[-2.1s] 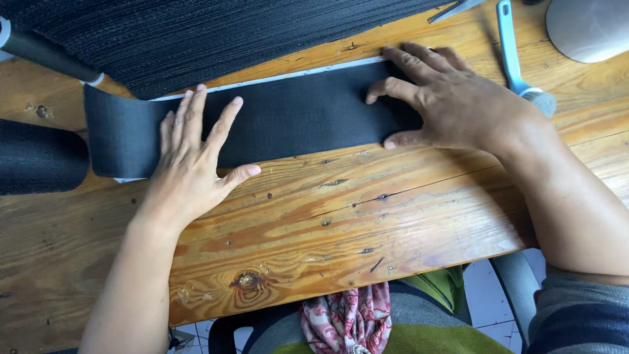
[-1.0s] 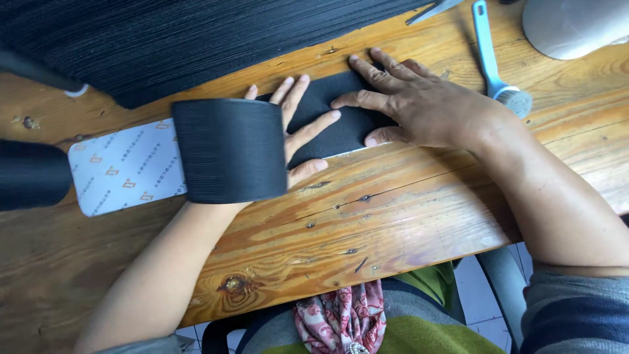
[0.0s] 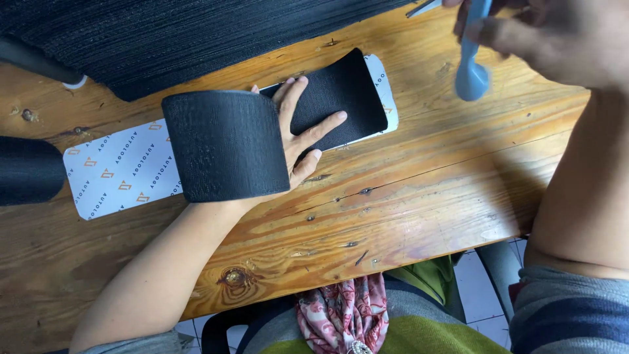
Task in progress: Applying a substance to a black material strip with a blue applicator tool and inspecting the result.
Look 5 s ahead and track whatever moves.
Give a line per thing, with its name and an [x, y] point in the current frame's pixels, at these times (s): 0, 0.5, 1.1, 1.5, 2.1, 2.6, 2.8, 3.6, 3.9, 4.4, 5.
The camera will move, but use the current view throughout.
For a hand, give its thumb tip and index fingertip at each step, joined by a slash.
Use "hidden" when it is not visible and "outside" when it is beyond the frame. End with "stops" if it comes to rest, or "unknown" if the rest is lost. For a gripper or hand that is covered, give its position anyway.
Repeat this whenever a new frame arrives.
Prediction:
black textured material strip: [246, 138] [242, 146] [247, 148] [247, 147] [247, 148] [249, 151] [248, 149] [251, 148] [250, 144] [273, 124] [277, 118]
white printed sheet with black face and logo cutout: [152, 163] [152, 163] [152, 163] [152, 163] [152, 163] [152, 163] [152, 163] [152, 163] [152, 163] [122, 174] [128, 179]
blue applicator brush: [473, 44] [386, 62] [391, 62] [407, 54] [385, 34] [374, 59] [369, 54] [358, 96] [315, 89] [365, 45] [375, 40]
left hand: [317, 152]/[343, 116] [313, 155]/[325, 117] [304, 160]/[321, 120] [305, 156]/[325, 118] [301, 158]/[326, 119] [305, 159]/[318, 120] [306, 159]/[318, 120] [301, 158]/[319, 125] [306, 156]/[328, 117] [281, 165]/[279, 103] [286, 159]/[289, 98]
right hand: [477, 24]/[458, 23] [393, 41]/[396, 35] [405, 36]/[400, 39] [420, 20]/[412, 28] [406, 8]/[397, 19] [381, 40]/[380, 47] [383, 35]/[381, 38] [396, 82]/[370, 81] [363, 69]/[336, 80] [411, 1]/[385, 24] [411, 6]/[396, 22]

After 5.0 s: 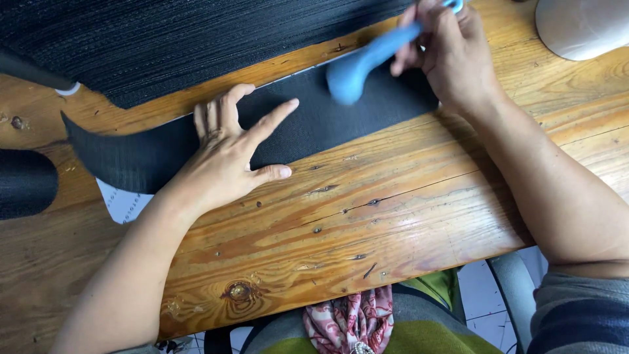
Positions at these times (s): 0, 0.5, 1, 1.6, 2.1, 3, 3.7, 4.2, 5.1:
black textured material strip: [280, 128] [284, 124] [296, 129] [309, 122] [324, 116] [331, 104] [331, 108] [334, 111] [329, 108]
white printed sheet with black face and logo cutout: [126, 204] [132, 167] [137, 177] [140, 180] [355, 148] [476, 47] [474, 73] stops
blue applicator brush: [383, 47] [375, 80] [371, 45] [360, 60] [364, 45] [362, 88] [336, 109] [326, 64] [291, 122]
left hand: [290, 170]/[293, 107] [301, 166]/[300, 108] [307, 169]/[311, 114] [322, 165]/[282, 97] [307, 162]/[285, 98] [268, 175]/[261, 118] [276, 173]/[270, 118] [279, 178]/[239, 100] [239, 181]/[211, 106]
right hand: [423, 13]/[406, 29] [403, 27]/[394, 47] [414, 14]/[400, 33] [397, 24]/[387, 41] [407, 9]/[385, 23] [386, 38]/[375, 58] [356, 63]/[342, 89] [364, 41]/[341, 59] [308, 73]/[296, 107]

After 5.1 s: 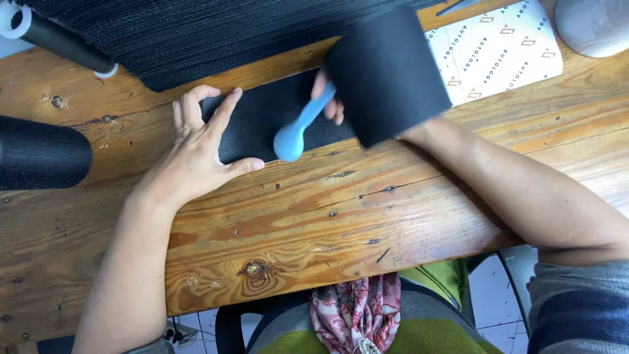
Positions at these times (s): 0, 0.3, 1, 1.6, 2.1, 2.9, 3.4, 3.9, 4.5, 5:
black textured material strip: [349, 98] [347, 97] [326, 105] [309, 116] [333, 100] [322, 108] [318, 121] [319, 113] [315, 116] [320, 114]
white printed sheet with black face and logo cutout: [482, 55] [482, 55] [482, 55] [482, 55] [345, 144] [340, 147] [422, 131] [178, 158] stops
blue applicator brush: [313, 110] [301, 78] [262, 97] [237, 135] [406, 57] [413, 63] [472, 37] [564, 15] outside outside
left hand: [260, 166]/[238, 92] [264, 167]/[236, 92] [270, 173]/[222, 78] [272, 173]/[203, 65] [226, 180]/[207, 109] [310, 165]/[306, 106] [322, 163]/[326, 115] [349, 152]/[363, 112] [346, 150]/[359, 111] [346, 148]/[359, 111]
right hand: [331, 63]/[318, 96] [336, 39]/[323, 59] [301, 85]/[288, 78] [279, 106]/[266, 97] [441, 17]/[411, 33] [419, 33]/[392, 53] outside/[457, 14] outside [462, 26]/outside [403, 86]/[413, 56]

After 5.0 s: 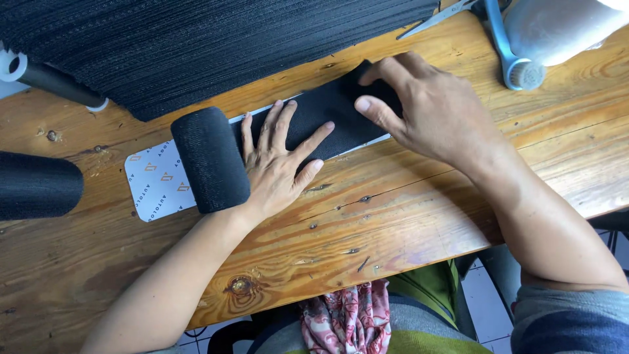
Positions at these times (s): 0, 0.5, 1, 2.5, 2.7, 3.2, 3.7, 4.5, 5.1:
black textured material strip: [293, 130] [300, 129] [300, 123] [291, 73] [292, 76] [289, 74] [284, 75] [265, 90] [265, 92]
white printed sheet with black face and logo cutout: [162, 180] [162, 180] [331, 153] [283, 50] [286, 60] [281, 52] [275, 51] [261, 75] [262, 70]
left hand: [320, 160]/[330, 125] [302, 155]/[310, 117] [184, 167]/[136, 121] [117, 131]/[100, 127] [111, 129]/[100, 146] [99, 127]/[100, 138] [85, 126]/[91, 136] [68, 127]/[81, 138] [64, 128]/[80, 139]
right hand: [362, 101]/[371, 74] [411, 97]/[422, 63] [441, 85]/[453, 57] [447, 36]/[461, 18] [451, 34]/[457, 26] [459, 21]/[463, 11] [459, 24]/[464, 13] [447, 41]/[442, 40] [448, 43]/[445, 41]

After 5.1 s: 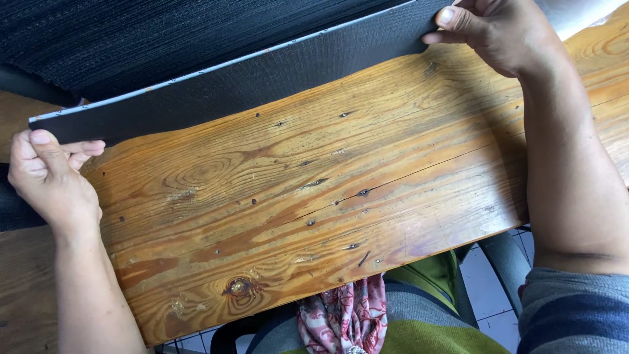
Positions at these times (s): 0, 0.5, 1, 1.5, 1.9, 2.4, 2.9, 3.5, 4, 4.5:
black textured material strip: [251, 81] [251, 76] [253, 73] [253, 74] [255, 72] [283, 68] [264, 72] [285, 111] [296, 137] [291, 115]
white printed sheet with black face and logo cutout: [246, 56] [246, 50] [247, 47] [247, 48] [248, 50] [270, 39] [253, 42] [274, 86] [285, 104] [281, 86]
left hand: [35, 129]/[55, 140] [50, 127]/[57, 134] [55, 127]/[63, 127] [56, 127]/[64, 127] [62, 128]/[65, 130] [69, 131]/[76, 150] [62, 128]/[66, 140] [98, 151]/[99, 151] [132, 169]/[130, 170] [121, 159]/[117, 161]
right hand: [444, 19]/[440, 16] [444, 11]/[442, 2] [452, 6]/[456, 4] [453, 4]/[458, 3] [496, 24]/[444, 13] outside outside [457, 39]/[454, 36] [452, 60]/[454, 56] [460, 31]/[458, 25]

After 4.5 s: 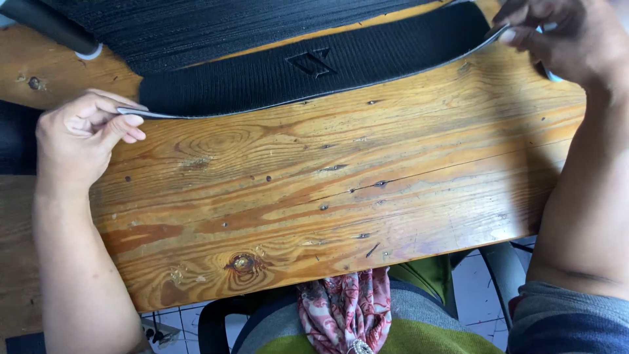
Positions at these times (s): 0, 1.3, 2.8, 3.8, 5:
black textured material strip: [319, 96] [322, 104] [322, 117] [320, 103] [307, 66]
white printed sheet with black face and logo cutout: [314, 65] [314, 72] [313, 84] [310, 77] [300, 21]
left hand: [138, 117]/[134, 119] [173, 124]/[189, 115] [187, 128]/[190, 126] [182, 108]/[180, 107] [129, 91]/[97, 73]
right hand: [501, 35]/[500, 28] [471, 68]/[467, 61] [467, 77]/[469, 69] [473, 65]/[474, 60] [521, 3]/[536, 1]

